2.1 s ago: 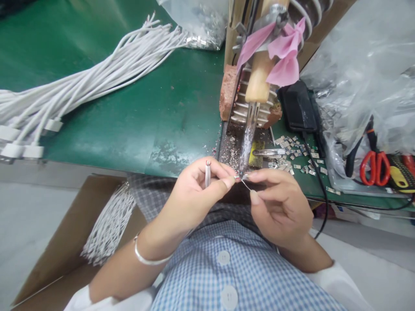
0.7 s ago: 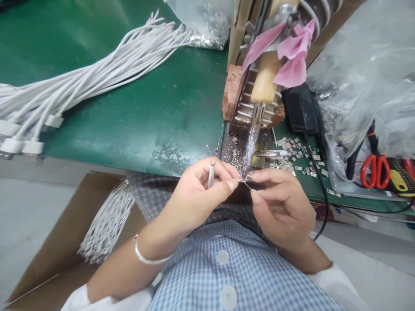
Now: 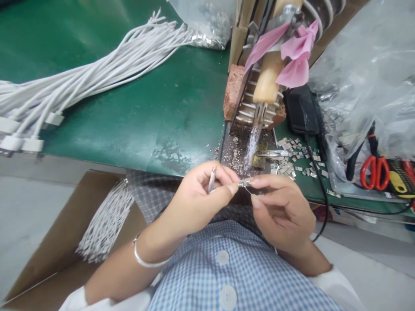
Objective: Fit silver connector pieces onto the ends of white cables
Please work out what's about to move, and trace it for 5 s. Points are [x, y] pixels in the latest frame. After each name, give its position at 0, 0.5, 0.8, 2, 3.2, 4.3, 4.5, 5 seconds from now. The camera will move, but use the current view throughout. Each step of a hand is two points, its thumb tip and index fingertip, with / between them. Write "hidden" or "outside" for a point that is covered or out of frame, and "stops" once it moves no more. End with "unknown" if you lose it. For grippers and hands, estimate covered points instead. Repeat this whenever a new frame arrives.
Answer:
white cable with several ends: [212, 181] [222, 213] [223, 216] [215, 188] [214, 188] [212, 204] [211, 193] [211, 188]
silver connector piece: [246, 183] [246, 198] [244, 202] [245, 183] [246, 181] [246, 200] [244, 186] [247, 181]
thin solder wire: [249, 192] [253, 202] [252, 199] [250, 188] [247, 186] [252, 207] [249, 192] [248, 185]
left hand: [236, 186]/[231, 192] [230, 207]/[239, 211] [223, 211]/[237, 216] [234, 186]/[232, 194] [232, 183]/[231, 192] [232, 200]/[227, 214] [233, 187]/[226, 200] [234, 182]/[225, 195]
right hand: [255, 199]/[256, 205] [241, 201]/[249, 201] [246, 202]/[247, 208] [252, 197]/[254, 201] [251, 195]/[251, 201] [256, 212]/[255, 222] [252, 197]/[251, 203] [252, 190]/[250, 199]

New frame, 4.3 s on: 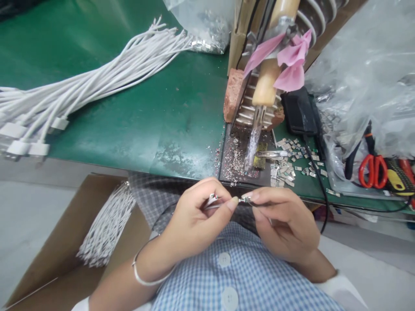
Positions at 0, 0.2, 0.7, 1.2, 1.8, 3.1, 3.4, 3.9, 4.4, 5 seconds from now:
white cable with several ends: [214, 204] [214, 193] [213, 188] [211, 197] [217, 201] [232, 229] stops
silver connector piece: [248, 199] [246, 186] [248, 181] [246, 190] [248, 205] [252, 248] [251, 249] [259, 249] [260, 249] [266, 255]
thin solder wire: [253, 206] [250, 191] [249, 184] [247, 196] [254, 218] hidden hidden hidden hidden hidden
left hand: [234, 200]/[229, 212] [234, 187]/[228, 200] [235, 181]/[227, 195] [233, 192]/[228, 204] [232, 197]/[231, 213] [241, 213]/[242, 223] [239, 220]/[241, 233] [247, 215]/[241, 228] [246, 218]/[245, 229] [248, 226]/[246, 235]
right hand: [257, 211]/[257, 220] [253, 196]/[252, 201] [253, 190]/[251, 198] [253, 202]/[249, 209] [262, 223]/[263, 235] [248, 219]/[247, 213] [249, 215]/[246, 223] [253, 213]/[250, 221] [247, 218]/[252, 216] [255, 218]/[259, 227]

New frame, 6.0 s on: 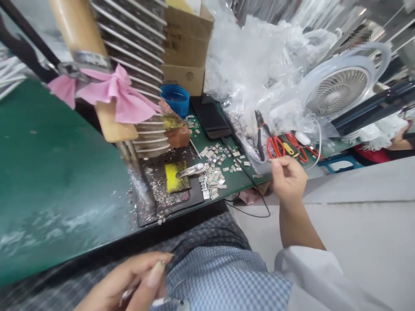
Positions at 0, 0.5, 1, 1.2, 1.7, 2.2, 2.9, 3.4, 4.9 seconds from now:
white cable with several ends: [154, 306] [149, 310] outside outside outside outside outside outside outside
red-handled scissors: [274, 143] [275, 147] [235, 213] [204, 263] [205, 262] [193, 281] [194, 267] [198, 261] [187, 271]
silver connector piece: [188, 310] outside outside outside outside outside outside outside outside
right hand: [272, 162]/[268, 165] [272, 152]/[280, 150] unknown

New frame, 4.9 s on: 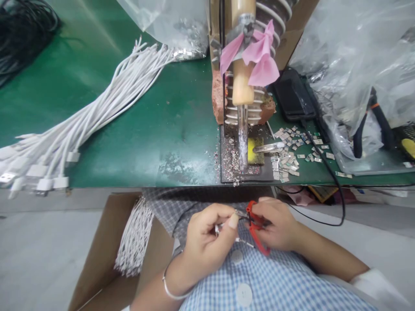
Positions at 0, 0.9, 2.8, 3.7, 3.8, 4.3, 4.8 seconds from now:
white cable with several ends: [226, 233] [226, 236] [223, 216] [226, 221] [225, 223] [222, 209] [221, 191]
red-handled scissors: [254, 223] [254, 238] [385, 141] stops
silver connector piece: [254, 248] [254, 252] [246, 229] [254, 239] [255, 239] [251, 221] [251, 198]
silver connector piece: hidden hidden [318, 149] [247, 208] [246, 209] [246, 196] [245, 179]
thin solder wire: hidden hidden hidden hidden hidden [252, 205] [252, 184]
left hand: [235, 219]/[238, 225] [236, 223]/[240, 226] [230, 209]/[228, 210] [240, 212]/[242, 221] [240, 212]/[241, 221] [237, 201]/[236, 209] [238, 180]/[235, 187]
right hand: [247, 221]/[252, 223] [236, 245]/[250, 234] [320, 152]/[315, 155] [252, 207]/[245, 212] [252, 209]/[245, 214] [258, 206]/[250, 209] [259, 190]/[257, 196]

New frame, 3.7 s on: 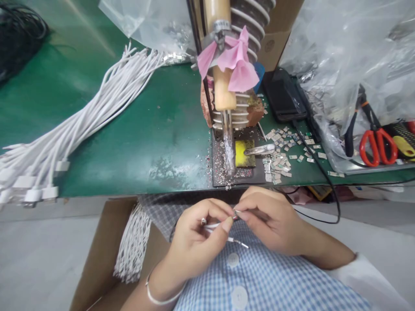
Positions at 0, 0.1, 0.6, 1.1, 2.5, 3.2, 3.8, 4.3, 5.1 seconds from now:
white cable with several ends: [216, 228] [215, 230] [212, 215] [210, 197] [209, 198] [210, 201] [216, 213] [215, 212] [209, 198]
silver connector piece: [244, 245] [245, 245] [241, 227] [240, 204] [241, 207] [243, 213] [250, 234] [249, 232] [244, 208]
silver connector piece: [237, 213] [237, 214] [235, 201] [235, 184] [236, 183] [236, 186] [242, 205] [240, 207] [236, 185]
thin solder wire: hidden hidden [241, 211] [241, 189] [239, 188] [239, 193] hidden hidden [238, 190]
left hand: [230, 218]/[232, 228] [231, 217]/[231, 228] [228, 206]/[226, 215] [227, 185]/[224, 193] [228, 186]/[225, 196] [230, 192]/[227, 201] [233, 210]/[233, 218] [236, 208]/[233, 217] [229, 188]/[228, 198]
right hand: [243, 213]/[235, 218] [242, 214]/[235, 220] [247, 211]/[239, 215] [249, 195]/[245, 202] [246, 192]/[242, 198] [246, 197]/[244, 203] [252, 205]/[243, 208] [248, 207]/[241, 213] [245, 195]/[242, 202]

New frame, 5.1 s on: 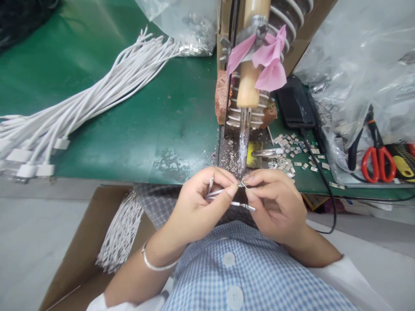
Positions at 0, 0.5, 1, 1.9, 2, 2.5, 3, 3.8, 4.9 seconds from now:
white cable with several ends: [216, 194] [215, 194] [217, 206] [230, 223] [226, 226] [227, 229] [227, 227] [227, 231] [229, 233]
silver connector piece: [250, 207] [250, 208] [252, 218] [252, 261] [252, 256] [249, 251] [246, 242] [249, 258] [250, 263]
silver connector piece: [244, 183] [244, 182] [246, 198] [254, 255] [253, 251] [250, 245] [247, 237] [249, 251] [251, 257]
thin solder wire: [246, 188] [244, 188] [249, 205] hidden hidden hidden hidden hidden hidden
left hand: [236, 186]/[235, 195] [235, 187]/[234, 196] [236, 199]/[236, 209] [246, 223]/[241, 224] [243, 218]/[238, 227] [239, 215]/[236, 230] [237, 208]/[235, 221] [240, 222]/[240, 236] [241, 228]/[240, 236]
right hand: [252, 195]/[249, 200] [251, 196]/[249, 204] [257, 211]/[257, 222] [253, 215]/[251, 223] [255, 214]/[251, 221] [257, 210]/[244, 207] [257, 217]/[243, 215] [252, 213]/[247, 221] [250, 223]/[257, 233]

